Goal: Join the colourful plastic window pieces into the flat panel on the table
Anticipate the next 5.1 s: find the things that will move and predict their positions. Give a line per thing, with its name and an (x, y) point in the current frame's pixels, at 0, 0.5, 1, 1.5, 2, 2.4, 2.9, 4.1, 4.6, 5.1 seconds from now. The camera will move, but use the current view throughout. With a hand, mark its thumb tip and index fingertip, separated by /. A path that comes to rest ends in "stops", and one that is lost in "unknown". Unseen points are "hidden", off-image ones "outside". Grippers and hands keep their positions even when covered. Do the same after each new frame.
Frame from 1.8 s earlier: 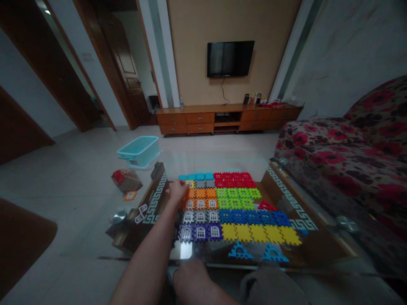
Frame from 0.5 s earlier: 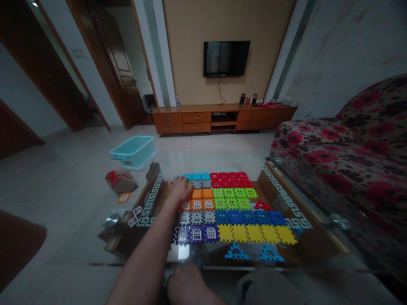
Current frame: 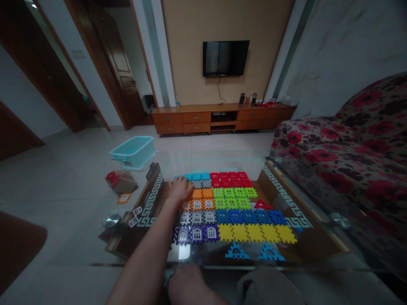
orange tile with white window: (124, 198) (124, 198) (124, 198) (124, 198) (124, 198) (124, 198) (124, 198) (122, 194) (150, 181) (160, 183)
left hand: (193, 185)/(190, 182) (189, 186)/(185, 181) (186, 186)/(190, 186) (187, 188)/(192, 185) (185, 188)/(192, 186) (183, 189)/(191, 187) (177, 187)/(185, 183) (128, 195)/(124, 189) (154, 184)/(153, 179) unknown

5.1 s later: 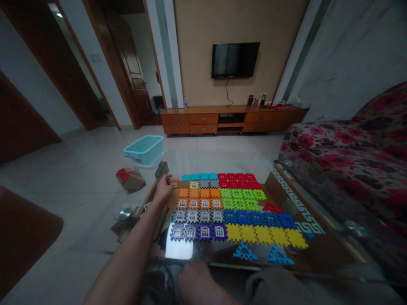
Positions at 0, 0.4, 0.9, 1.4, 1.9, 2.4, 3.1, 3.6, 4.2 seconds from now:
orange tile with white window: (169, 180) (177, 182) (181, 181) (185, 180) (184, 183) stops
right hand: (185, 285)/(184, 290) (183, 289)/(182, 291) (182, 286)/(181, 289) (183, 288)/(181, 290) (183, 289)/(181, 289) (183, 289)/(181, 290) (183, 289)/(181, 290) (188, 294)/(187, 291) (196, 295)/(197, 287)

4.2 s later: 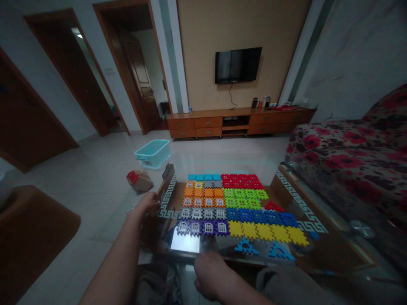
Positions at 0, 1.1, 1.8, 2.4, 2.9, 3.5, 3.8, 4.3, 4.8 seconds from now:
white plastic window insert: hidden hidden (186, 200) (216, 205) stops
white plastic window insert: hidden hidden (184, 200) (207, 205) (210, 202) (212, 206) (214, 209) stops
left hand: (158, 204)/(158, 202) (155, 214)/(153, 210) (190, 199)/(187, 203) (215, 209)/(215, 207) (215, 205)/(212, 204) (214, 203)/(215, 204) (216, 207)/(217, 207) stops
right hand: (201, 283)/(202, 277) (200, 283)/(202, 277) (204, 225)/(202, 220) (215, 204)/(218, 208) (220, 205)/(219, 202) (221, 205)/(222, 196) (221, 205)/(223, 203) (220, 206)/(222, 204) (219, 207)/(219, 204)

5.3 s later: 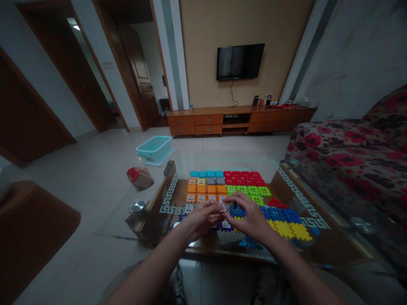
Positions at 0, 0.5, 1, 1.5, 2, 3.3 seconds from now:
white plastic window insert: (225, 207) (226, 208) (227, 211) (242, 221) (240, 222) hidden
right hand: (228, 212)/(224, 202) (230, 214)/(226, 205) (231, 216)/(227, 208) (244, 227)/(242, 220) (243, 227)/(240, 222) unknown

